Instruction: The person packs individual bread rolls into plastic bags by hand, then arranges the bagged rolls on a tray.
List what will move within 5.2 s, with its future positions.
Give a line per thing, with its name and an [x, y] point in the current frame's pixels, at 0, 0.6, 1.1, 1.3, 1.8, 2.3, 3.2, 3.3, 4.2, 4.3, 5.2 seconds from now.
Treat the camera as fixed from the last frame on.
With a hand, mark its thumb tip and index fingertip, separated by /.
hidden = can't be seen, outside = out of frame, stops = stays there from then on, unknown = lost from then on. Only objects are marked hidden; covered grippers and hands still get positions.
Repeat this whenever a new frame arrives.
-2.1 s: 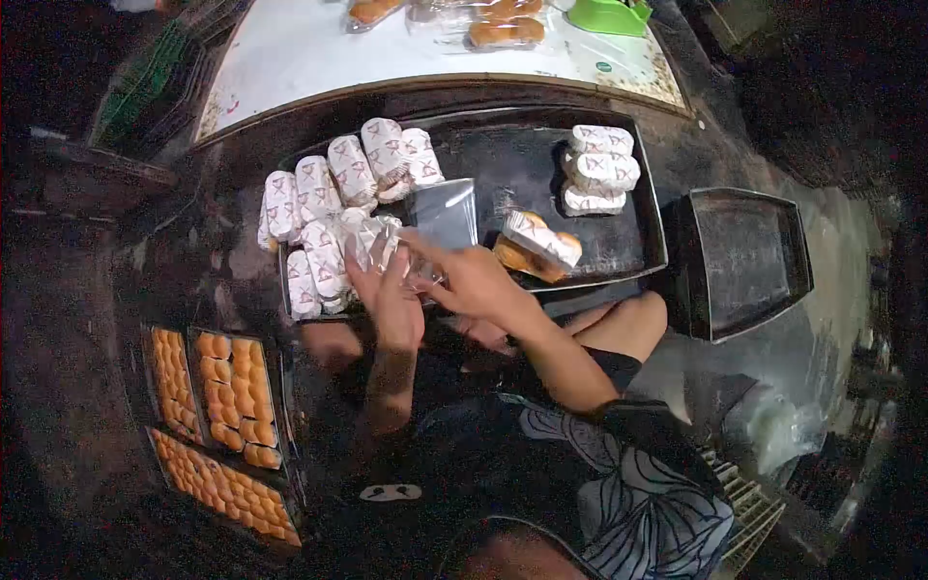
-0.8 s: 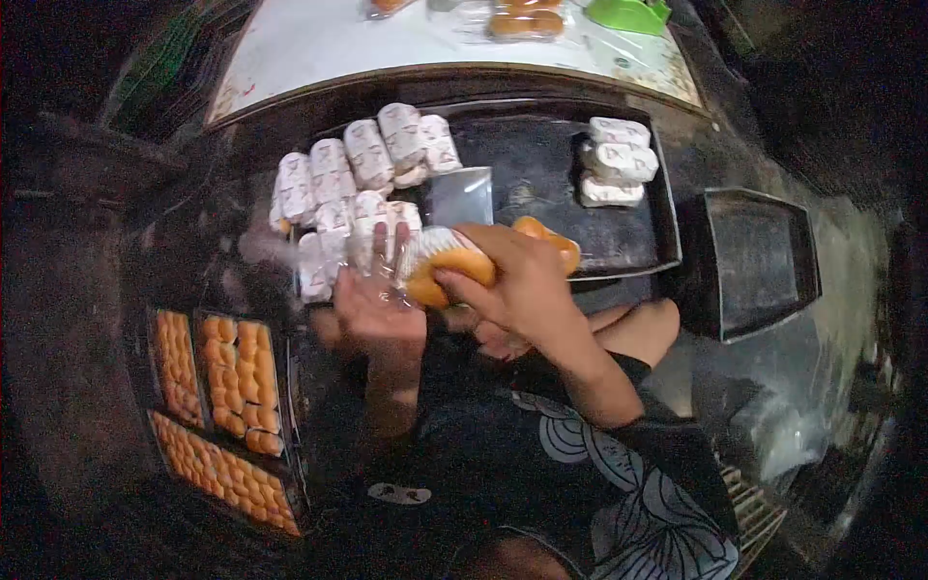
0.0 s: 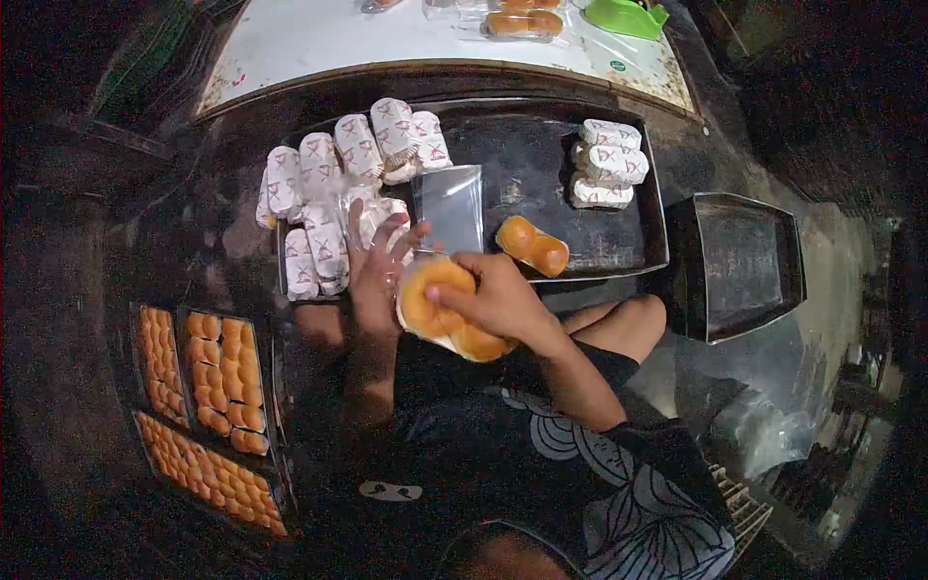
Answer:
bread roll in paper liner: [452, 309] [458, 389] [450, 262] [458, 311] [421, 270] outside hidden hidden hidden hidden hidden
bread roll in paper liner: [532, 245] [532, 245] [532, 245] [532, 245] [532, 245] [532, 245] [532, 245] [525, 233] [448, 284] [416, 282] outside
clear plastic bag: [380, 232] [340, 209] [355, 236] [409, 263] [413, 249] outside hidden hidden hidden hidden hidden
clear plastic bag: hidden hidden hidden hidden hidden hidden [426, 270] [380, 240] [422, 260] [404, 267] outside
left hand: [371, 249]/[363, 204] [318, 234]/[349, 207] [354, 260]/[372, 202] [401, 281]/[390, 217] [373, 273]/[409, 248] [439, 293]/[437, 283] [393, 255]/[409, 242] [361, 242]/[371, 233] [398, 264]/[409, 234] [382, 259]/[400, 230] [461, 299]/[452, 293]
right hand: [438, 294]/[448, 265] [439, 387]/[424, 370] [440, 267]/[462, 230] [423, 285]/[460, 229] [441, 300]/[467, 249] [452, 171]/[461, 133] [474, 260]/[468, 241] [505, 241]/[529, 208] [437, 268]/[473, 229] [437, 293]/[464, 249] [467, 296]/[469, 290]

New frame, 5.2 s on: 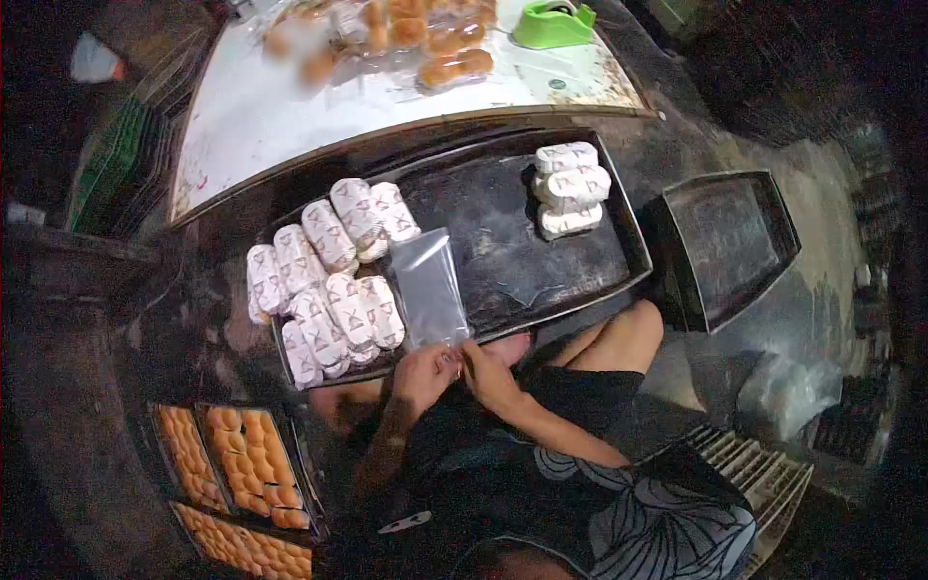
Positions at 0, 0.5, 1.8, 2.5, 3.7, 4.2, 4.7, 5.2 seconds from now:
bread roll in paper liner: [577, 186] [577, 186] [438, 366] [385, 54] hidden hidden hidden hidden
bread roll in paper liner: [570, 219] [570, 219] [570, 219] [570, 219] [446, 323] [444, 323] [391, 318] [382, 70]
clear plastic bag: [450, 348] [399, 323] [427, 347] [380, 83] hidden hidden hidden hidden
clear plastic bag: hidden hidden hidden hidden [364, 306] [380, 302] [388, 315] [383, 79]
left hand: [452, 366]/[443, 360] [384, 314]/[386, 303] [399, 350]/[384, 305] [427, 360]/[417, 359] [342, 320]/[345, 297] [412, 317]/[364, 280] [405, 350]/[410, 331] [425, 373]/[416, 357]
right hand: [456, 362]/[458, 354] [504, 296]/[499, 272] [420, 348]/[440, 298] [408, 262]/[410, 223] [466, 302]/[459, 282] [438, 313]/[457, 307] [421, 357]/[437, 313] [413, 328]/[413, 304]

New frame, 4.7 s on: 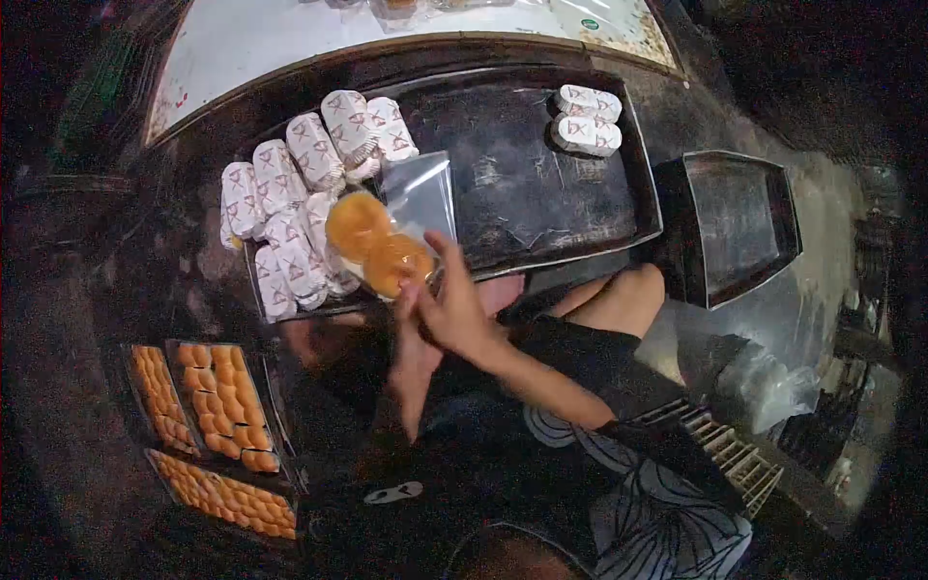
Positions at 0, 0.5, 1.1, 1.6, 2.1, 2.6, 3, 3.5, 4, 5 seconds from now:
bread roll in paper liner: [378, 245] outside stops
bread roll in paper liner: [589, 103] [589, 103] [589, 103] [534, 211] [452, 284] [424, 302] [384, 242] outside outside hidden
clear plastic bag: [374, 242] outside stops
clear plastic bag: hidden hidden [428, 260] [360, 232] [379, 230] [418, 280] [388, 246] outside outside hidden
left hand: [393, 284]/[399, 261] [411, 311]/[402, 291] [411, 241]/[420, 223] [335, 241]/[346, 203] [376, 253]/[352, 191] [392, 282]/[384, 223] [412, 282]/[410, 257] [406, 297]/[402, 290] [423, 308]/[419, 283] [357, 221]/[366, 207]
right hand: [412, 293]/[436, 243] [406, 258]/[408, 230] [477, 229]/[463, 218] [547, 210]/[534, 204] [442, 270]/[456, 243] [422, 291]/[460, 232] [421, 280]/[422, 240] [424, 333]/[435, 320] [449, 333]/[466, 327] [496, 180]/[530, 135]

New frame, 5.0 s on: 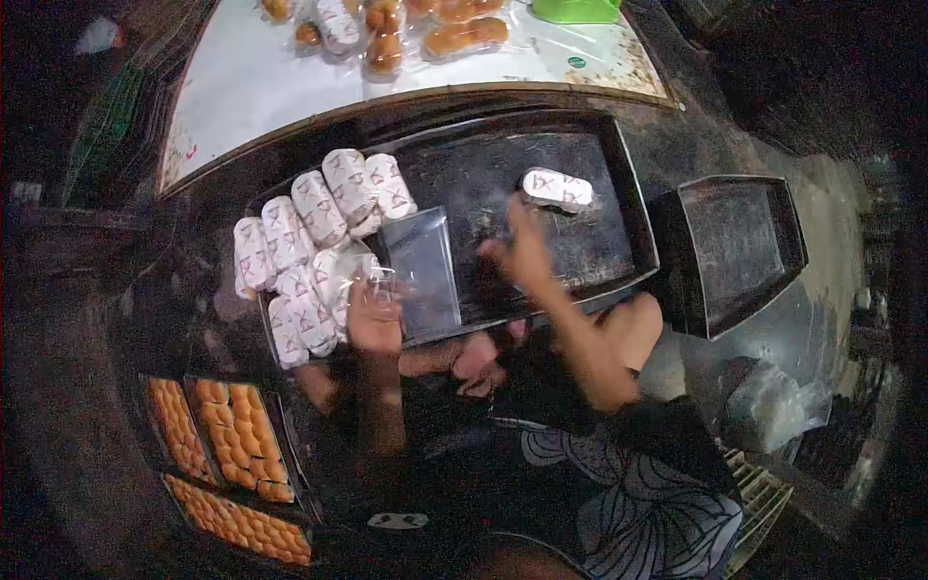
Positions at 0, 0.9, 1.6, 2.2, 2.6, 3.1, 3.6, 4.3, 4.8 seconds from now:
bread roll in paper liner: [557, 190] [426, 341] [477, 61] [463, 36] stops
bread roll in paper liner: [372, 290] [372, 290] [372, 290] [372, 290] [369, 291] [371, 333] [359, 317] hidden hidden
clear plastic bag: [377, 283] [403, 303] [482, 65] [463, 38] stops
clear plastic bag: hidden hidden hidden [415, 299] [292, 348] [306, 320] [351, 319] hidden hidden
left hand: [358, 284]/[366, 269] [385, 347]/[353, 290] [416, 336]/[408, 323] [424, 338]/[417, 323] [277, 354]/[283, 335] [292, 344]/[285, 309] [365, 335]/[368, 310] [409, 354]/[401, 345] [391, 354]/[377, 329]
right hand: [485, 241]/[516, 194] [398, 330]/[431, 282] [409, 109]/[431, 68] [437, 274]/[421, 264] [365, 300]/[346, 291] [355, 348]/[374, 317] [399, 341]/[392, 301] [407, 306]/[408, 279] [387, 299]/[378, 285]

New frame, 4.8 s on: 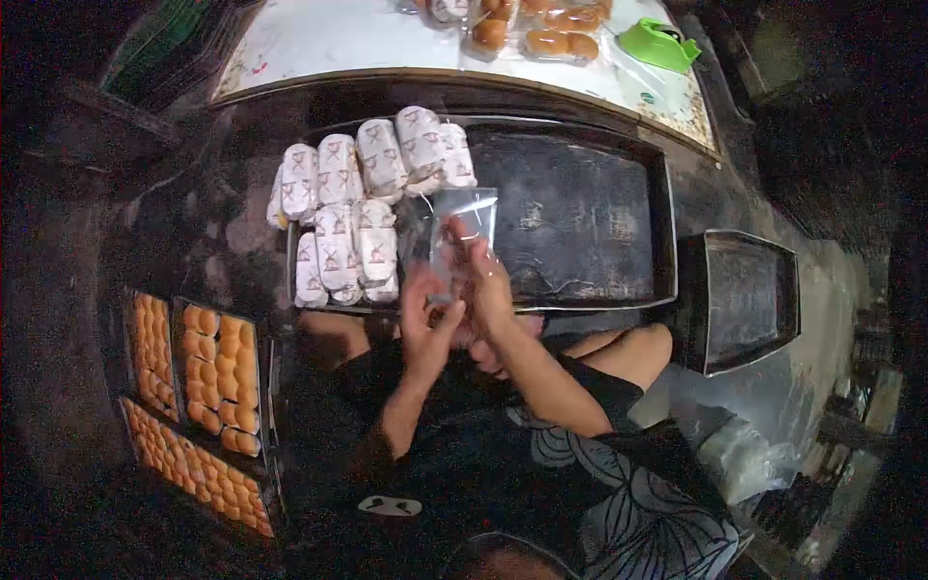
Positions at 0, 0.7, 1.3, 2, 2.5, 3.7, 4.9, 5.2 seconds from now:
bread roll in paper liner: [376, 242] [404, 241] [465, 318] [397, 295] [416, 270] hidden hidden hidden
bread roll in paper liner: [336, 246] [351, 244] [526, 226] [526, 226] [526, 226] [526, 226] [455, 314] [408, 253]
clear plastic bag: [452, 254] [293, 270] [433, 274] [401, 295] [418, 274] hidden hidden hidden
clear plastic bag: hidden hidden hidden hidden hidden [450, 278] [444, 302] [405, 254]
left hand: [446, 305]/[434, 277] [275, 294]/[293, 267] [409, 280]/[417, 247] [377, 299]/[390, 272] [455, 318]/[446, 293] [430, 272]/[437, 248] [411, 284]/[429, 272] [418, 283]/[438, 271]
right hand: [464, 245]/[451, 233] [406, 223]/[402, 219] [475, 305]/[489, 266] [437, 327]/[455, 285] [456, 309]/[467, 276] [496, 265]/[465, 247] [451, 307]/[493, 265] [438, 312]/[464, 267]

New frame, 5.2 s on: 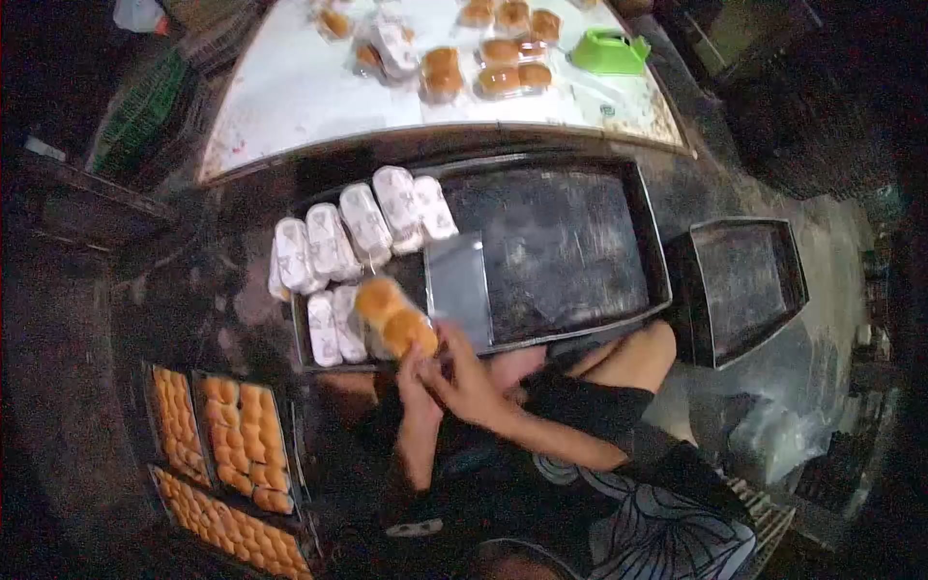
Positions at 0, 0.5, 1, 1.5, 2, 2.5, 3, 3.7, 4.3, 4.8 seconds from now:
bread roll in paper liner: [394, 318] outside hidden hidden hidden hidden hidden hidden hidden hidden
clear plastic bag: [394, 318] outside hidden hidden hidden hidden hidden hidden hidden hidden
clear plastic bag: hidden hidden hidden hidden hidden hidden hidden hidden [475, 358] [345, 371]
stack of clear plastic bags: [458, 289] [453, 287] [330, 322] [303, 418] [319, 416] [298, 412] [443, 330] [489, 285] [480, 285] [480, 285]
pile of bread rolls in paper liners: [364, 225] [364, 225] [364, 225] [368, 224] [384, 225] [503, 219] [596, 234] stops
left hand: [411, 341]/[429, 326] [445, 275]/[425, 271] [353, 338]/[361, 339] [313, 427]/[316, 423] [321, 432]/[322, 432] [302, 429]/[308, 422] [425, 318]/[427, 306] [456, 306]/[431, 278] [479, 366]/[475, 351] [337, 365]/[336, 347]
right hand: [433, 365]/[450, 320] [459, 252]/[481, 220] [310, 260]/[308, 230] [284, 279]/[269, 264] [295, 264]/[290, 226] [412, 259]/[405, 222] [458, 339]/[452, 319] [489, 296]/[512, 268] [484, 366]/[482, 356] [390, 345]/[376, 332]

